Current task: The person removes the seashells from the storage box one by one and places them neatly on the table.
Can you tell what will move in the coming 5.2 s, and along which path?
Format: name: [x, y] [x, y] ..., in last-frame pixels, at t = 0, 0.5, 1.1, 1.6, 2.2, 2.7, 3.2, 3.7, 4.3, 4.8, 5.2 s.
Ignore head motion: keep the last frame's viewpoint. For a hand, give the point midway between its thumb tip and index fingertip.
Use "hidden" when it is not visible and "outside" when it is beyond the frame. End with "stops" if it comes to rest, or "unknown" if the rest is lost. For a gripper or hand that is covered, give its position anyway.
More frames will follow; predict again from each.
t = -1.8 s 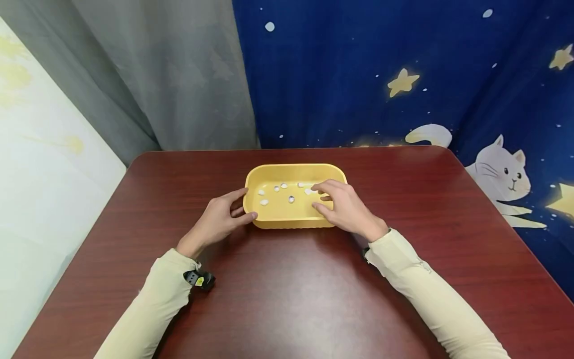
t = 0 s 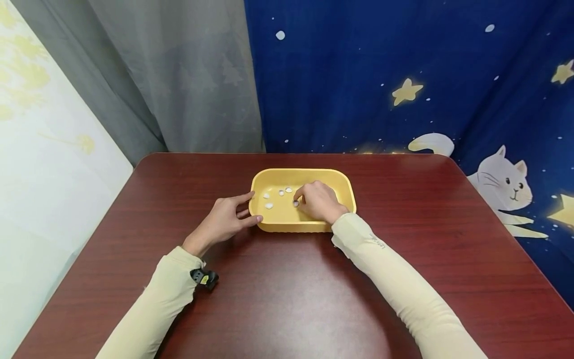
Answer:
white seashell with purple-gray edge: [296, 203] [294, 205] [298, 203] [305, 200] [307, 208] [304, 216] [299, 223] [294, 231] [282, 248] [275, 252] [274, 254]
right hand: [291, 203] [290, 205] [293, 203] [299, 200] [301, 208] [297, 219] [292, 226] [287, 232] [275, 249] [268, 254] [267, 255]

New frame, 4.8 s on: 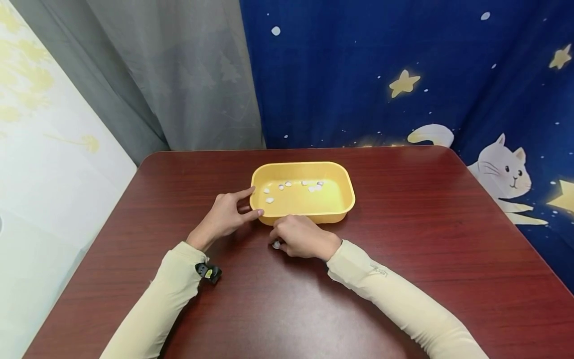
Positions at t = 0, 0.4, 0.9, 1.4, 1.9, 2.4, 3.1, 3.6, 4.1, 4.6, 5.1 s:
right hand: [270, 246] [269, 247] [267, 248] [269, 247] [282, 216] [294, 186] [295, 185] [307, 187] [310, 183] [312, 178] [317, 187]

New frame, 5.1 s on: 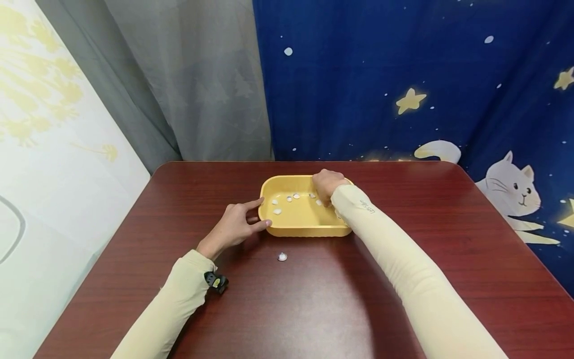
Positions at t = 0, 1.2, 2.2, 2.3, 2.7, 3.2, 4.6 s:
white seashell with gray edge: hidden hidden hidden hidden [303, 237] [300, 235] [297, 259]
right hand: [324, 198] [320, 201] [304, 230] [303, 232] [297, 242] [292, 238] [291, 257]

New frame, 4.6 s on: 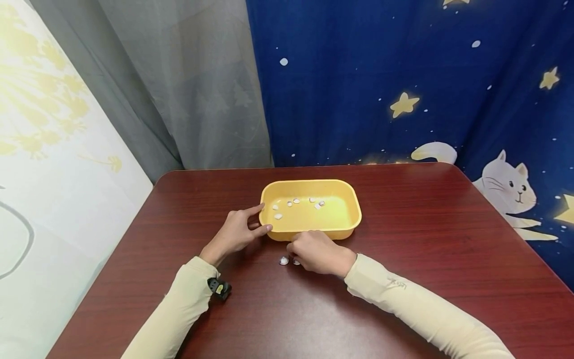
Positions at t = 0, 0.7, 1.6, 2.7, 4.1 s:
right hand: [291, 259] [288, 259] [289, 260] [301, 233] [302, 195]

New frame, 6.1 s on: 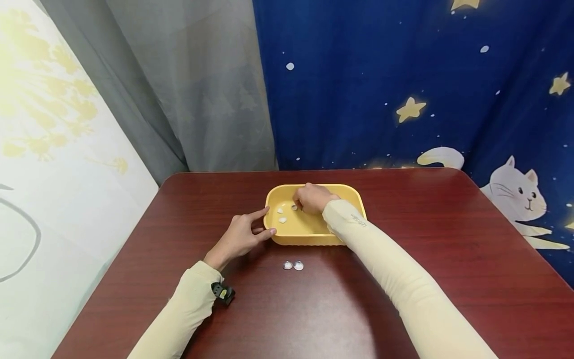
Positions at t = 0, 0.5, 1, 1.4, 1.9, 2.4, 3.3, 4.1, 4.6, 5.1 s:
small cream seashell: hidden [300, 206] [299, 210] [299, 207] [302, 204] [312, 214] [314, 245] [311, 268] stops
right hand: [295, 210] [297, 211] [295, 211] [295, 208] [295, 207] [307, 214] [309, 244] [308, 264] stops

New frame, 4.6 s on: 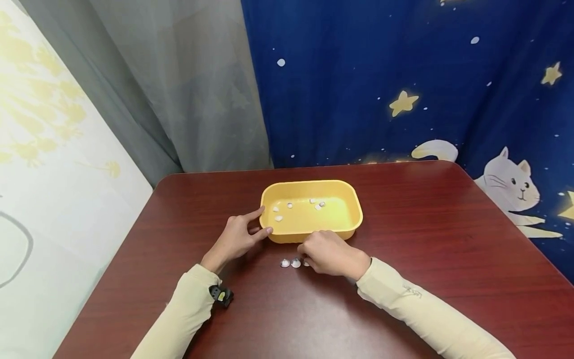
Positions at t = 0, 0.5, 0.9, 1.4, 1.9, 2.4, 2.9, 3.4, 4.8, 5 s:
right hand: [303, 261] [302, 261] [303, 260] [302, 261] [305, 250] [309, 225] [307, 201] [306, 199] [312, 200] [311, 199]

